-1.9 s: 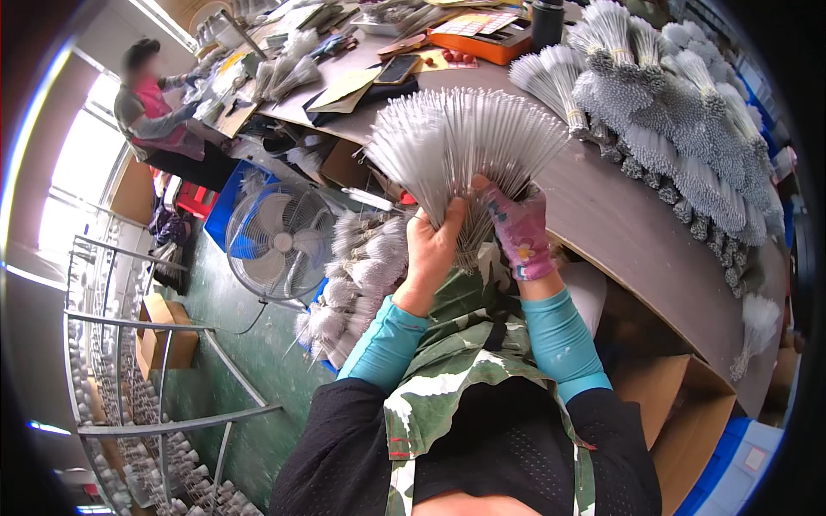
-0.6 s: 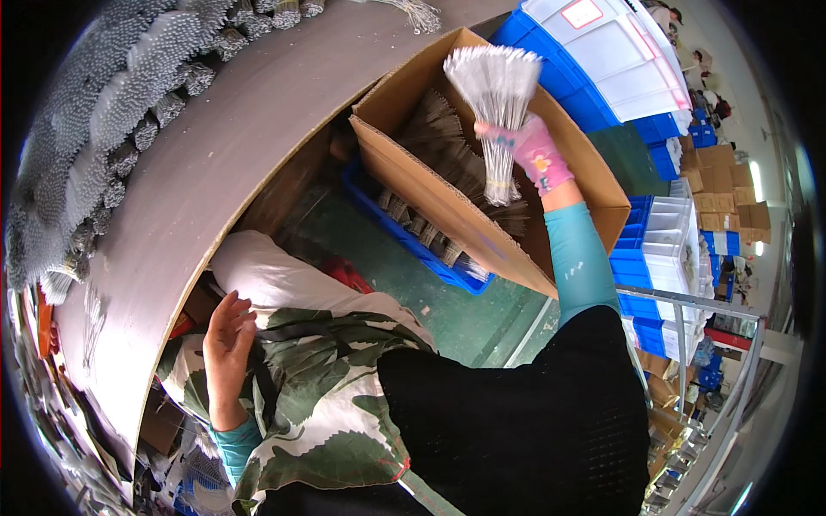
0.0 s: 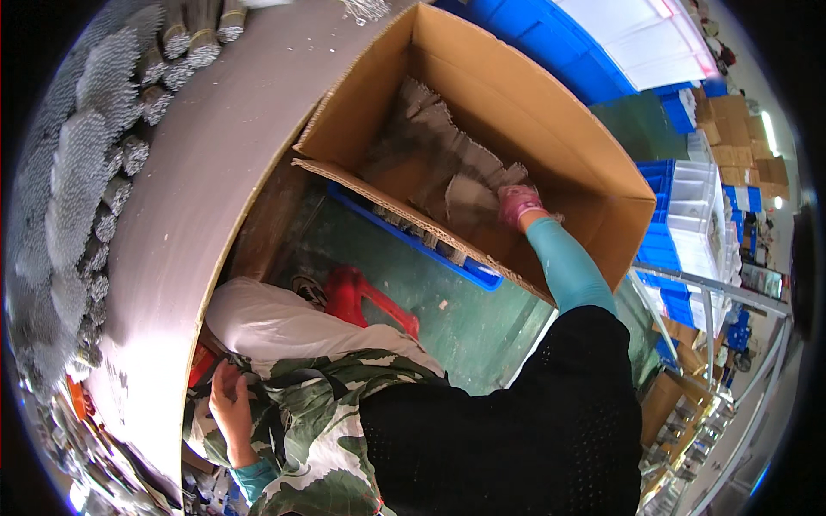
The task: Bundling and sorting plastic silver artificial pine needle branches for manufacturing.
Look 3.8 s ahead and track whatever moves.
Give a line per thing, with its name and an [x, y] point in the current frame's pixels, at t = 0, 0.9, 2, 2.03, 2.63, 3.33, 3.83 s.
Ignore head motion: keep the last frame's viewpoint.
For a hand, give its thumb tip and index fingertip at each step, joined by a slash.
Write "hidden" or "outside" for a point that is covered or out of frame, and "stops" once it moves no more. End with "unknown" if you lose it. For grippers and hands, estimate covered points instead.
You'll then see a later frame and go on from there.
bundle of white-bristled wire brushes: [488, 193] [518, 200] hidden hidden hidden hidden hidden
left hand: [239, 379]/[225, 361] [222, 331]/[211, 304] unknown
right hand: [506, 215]/[507, 204] [530, 218]/[529, 223] [415, 125]/[407, 113] [416, 129]/[407, 118] [314, 123]/[308, 119] [307, 63]/[317, 83] unknown

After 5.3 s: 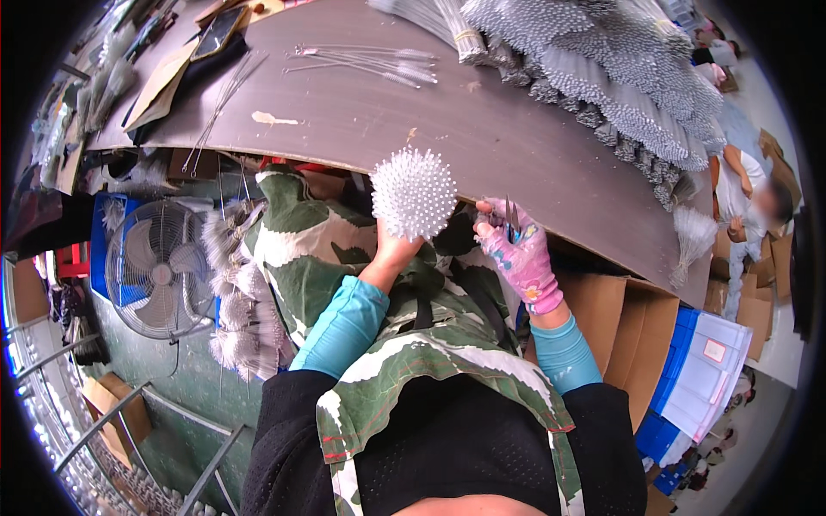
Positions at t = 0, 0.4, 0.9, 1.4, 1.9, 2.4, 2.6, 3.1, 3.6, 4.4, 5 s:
bundle of white-bristled wire brushes: [414, 195] [425, 219] [433, 213] [441, 215] [443, 217] [443, 217] [444, 218] [437, 211] [440, 211] [436, 206] [436, 217]
small blue-handled snips: [511, 221] [506, 224] [478, 255] hidden hidden hidden hidden [476, 164] [489, 168] [479, 223] [491, 179]
left hand: [438, 215]/[429, 194] [410, 212]/[419, 197] [421, 213]/[423, 199] [428, 214]/[423, 195] [430, 214]/[419, 205] [431, 214]/[418, 206] [428, 215]/[417, 206] [432, 214]/[433, 197] [450, 224]/[448, 194] [457, 242]/[448, 206] [445, 228]/[444, 201]
right hand: [484, 229]/[483, 207] [483, 233]/[478, 214] [494, 233]/[469, 257] [475, 228]/[487, 250] [470, 223]/[491, 228] [468, 220]/[492, 226] [471, 198]/[489, 212] [468, 151]/[477, 172] [480, 190]/[471, 174] [440, 236]/[463, 191] [473, 195]/[468, 190]

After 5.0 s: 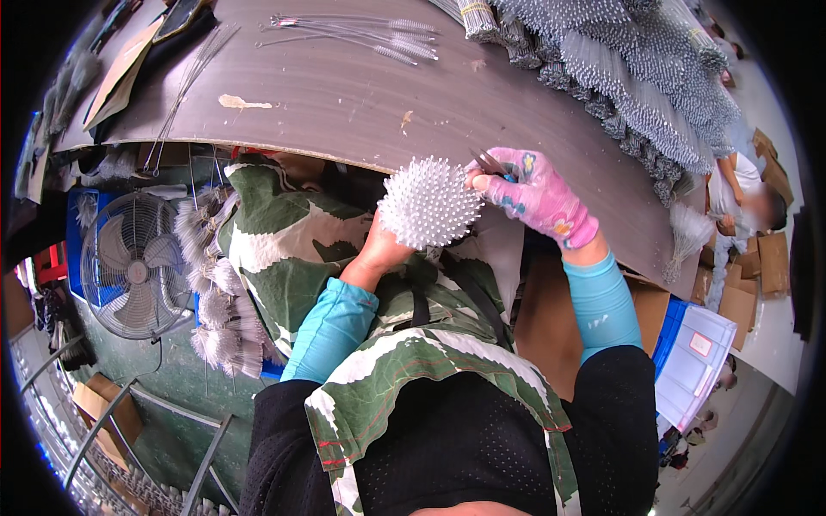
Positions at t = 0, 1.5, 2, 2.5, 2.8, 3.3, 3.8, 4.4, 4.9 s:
bundle of white-bristled wire brushes: [430, 204] [439, 212] [446, 212] [441, 220] [439, 221] [452, 224] [438, 220] [418, 214] [402, 218]
small blue-handled snips: [498, 169] [483, 89] hidden hidden hidden hidden hidden [489, 188] [451, 179]
single thin wire brush: hidden [430, 19] [369, 34] hidden hidden hidden hidden hidden hidden
left hand: [439, 216]/[438, 186] [450, 252]/[456, 202] [450, 232]/[455, 196] [442, 226]/[444, 201] stops
right hand: [479, 186]/[471, 180] [503, 27]/[496, 29] [497, 103]/[480, 101] [491, 202]/[491, 205] [489, 206]/[488, 201] [507, 199]/[495, 211] [520, 194]/[514, 183] [459, 199]/[456, 184] [428, 182]/[424, 169]

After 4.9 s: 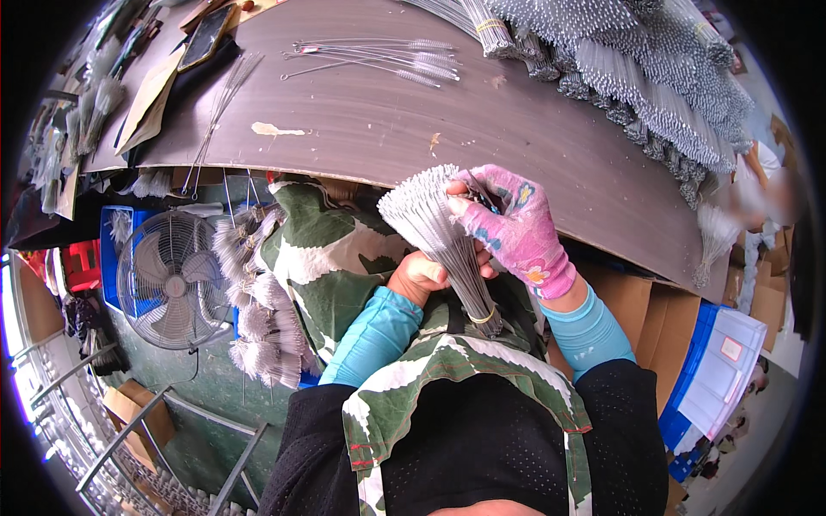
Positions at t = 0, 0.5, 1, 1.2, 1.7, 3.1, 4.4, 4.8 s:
bundle of white-bristled wire brushes: [439, 235] [464, 237] [475, 236] [474, 237] [477, 236] [475, 237] [472, 208] [484, 218]
small blue-handled snips: [483, 197] [504, 185] [519, 175] [525, 164] [540, 171] [541, 239] [548, 192] [548, 193]
left hand: [437, 279]/[483, 239] [443, 257]/[504, 247] [450, 254]/[515, 250] [450, 254]/[515, 251] [453, 251]/[518, 247] [451, 253]/[514, 250] [505, 265]/[494, 212] [487, 232]/[478, 199]
right hand: [461, 202]/[457, 189] [479, 193]/[471, 171] [494, 186]/[489, 177] [496, 174]/[489, 176] [518, 174]/[500, 174] [521, 212]/[523, 239] [527, 196]/[520, 177] [529, 201]/[525, 192]

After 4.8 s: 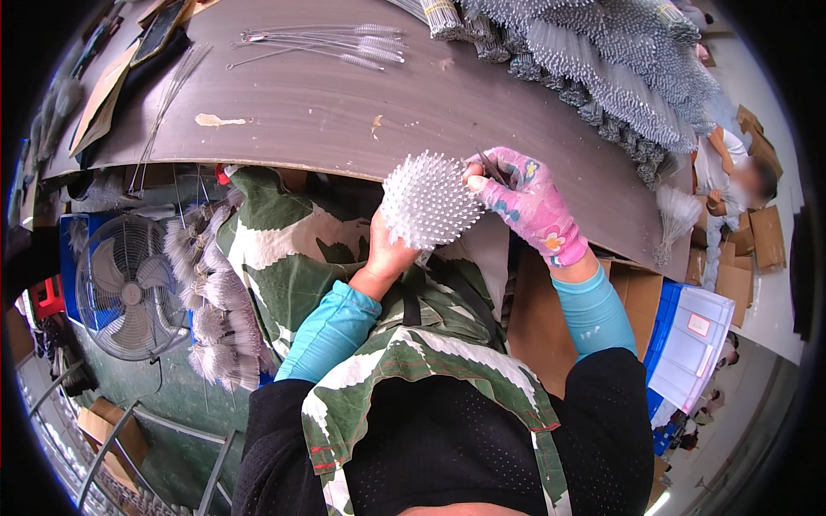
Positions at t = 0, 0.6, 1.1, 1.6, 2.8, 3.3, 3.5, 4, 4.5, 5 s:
bundle of white-bristled wire brushes: [431, 203] [437, 210] [440, 198] [455, 200] [451, 199] [431, 210] [430, 210] [435, 212] [545, 196] [500, 217]
small blue-handled snips: [496, 172] [493, 177] [492, 180] [513, 49] hidden [516, 216] [512, 220] [518, 189] hidden hidden
left hand: [435, 216]/[425, 184] [433, 218]/[428, 189] [452, 230]/[446, 196] [454, 232]/[436, 205] [458, 235]/[448, 197] [445, 227]/[446, 200] [442, 228]/[447, 203] [442, 227]/[445, 201] [513, 205]/[512, 148] [475, 295]/[503, 206]
right hand: [476, 180]/[471, 171] [476, 188]/[467, 184] [466, 181]/[466, 175] outside [510, 130]/[496, 129] [495, 222]/[485, 206] [491, 227]/[484, 212] [497, 189]/[485, 175] [648, 164]/[622, 103] [523, 296]/[558, 154]

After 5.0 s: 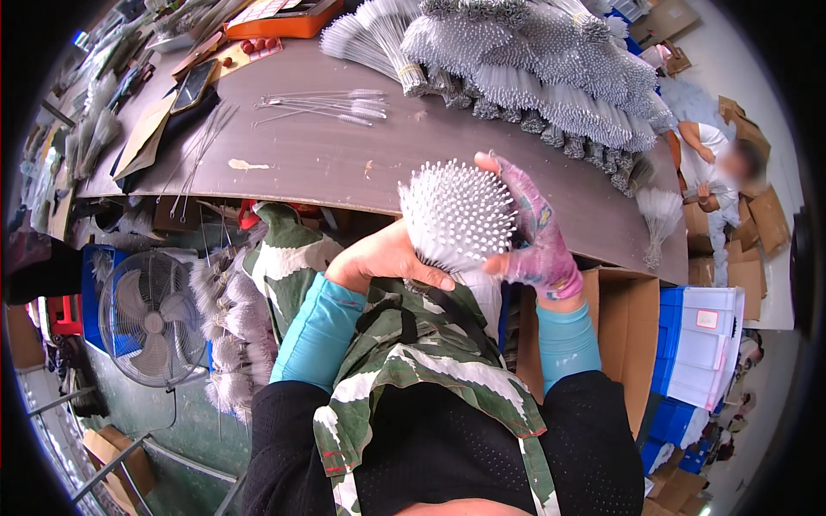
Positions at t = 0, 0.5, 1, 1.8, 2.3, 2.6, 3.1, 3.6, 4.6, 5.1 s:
bundle of white-bristled wire brushes: [460, 219] [414, 234] [417, 246] [422, 243] [424, 242] [426, 241] [425, 241] [428, 240] [433, 237] [434, 237]
left hand: [452, 290]/[470, 218] [424, 243]/[423, 222] [421, 249]/[417, 232] [422, 253]/[417, 233] [422, 250]/[417, 230] [424, 249]/[416, 227] [423, 248]/[415, 225] [423, 245]/[413, 221] [429, 245]/[411, 230] [428, 243]/[411, 228]
right hand: [481, 273]/[493, 160] [416, 264]/[446, 210] [481, 245]/[467, 239] [453, 256]/[458, 262] [457, 249]/[465, 263] [455, 254]/[464, 261] [457, 252]/[465, 264] [458, 248]/[469, 263] [442, 242]/[465, 246] [453, 237]/[473, 254]

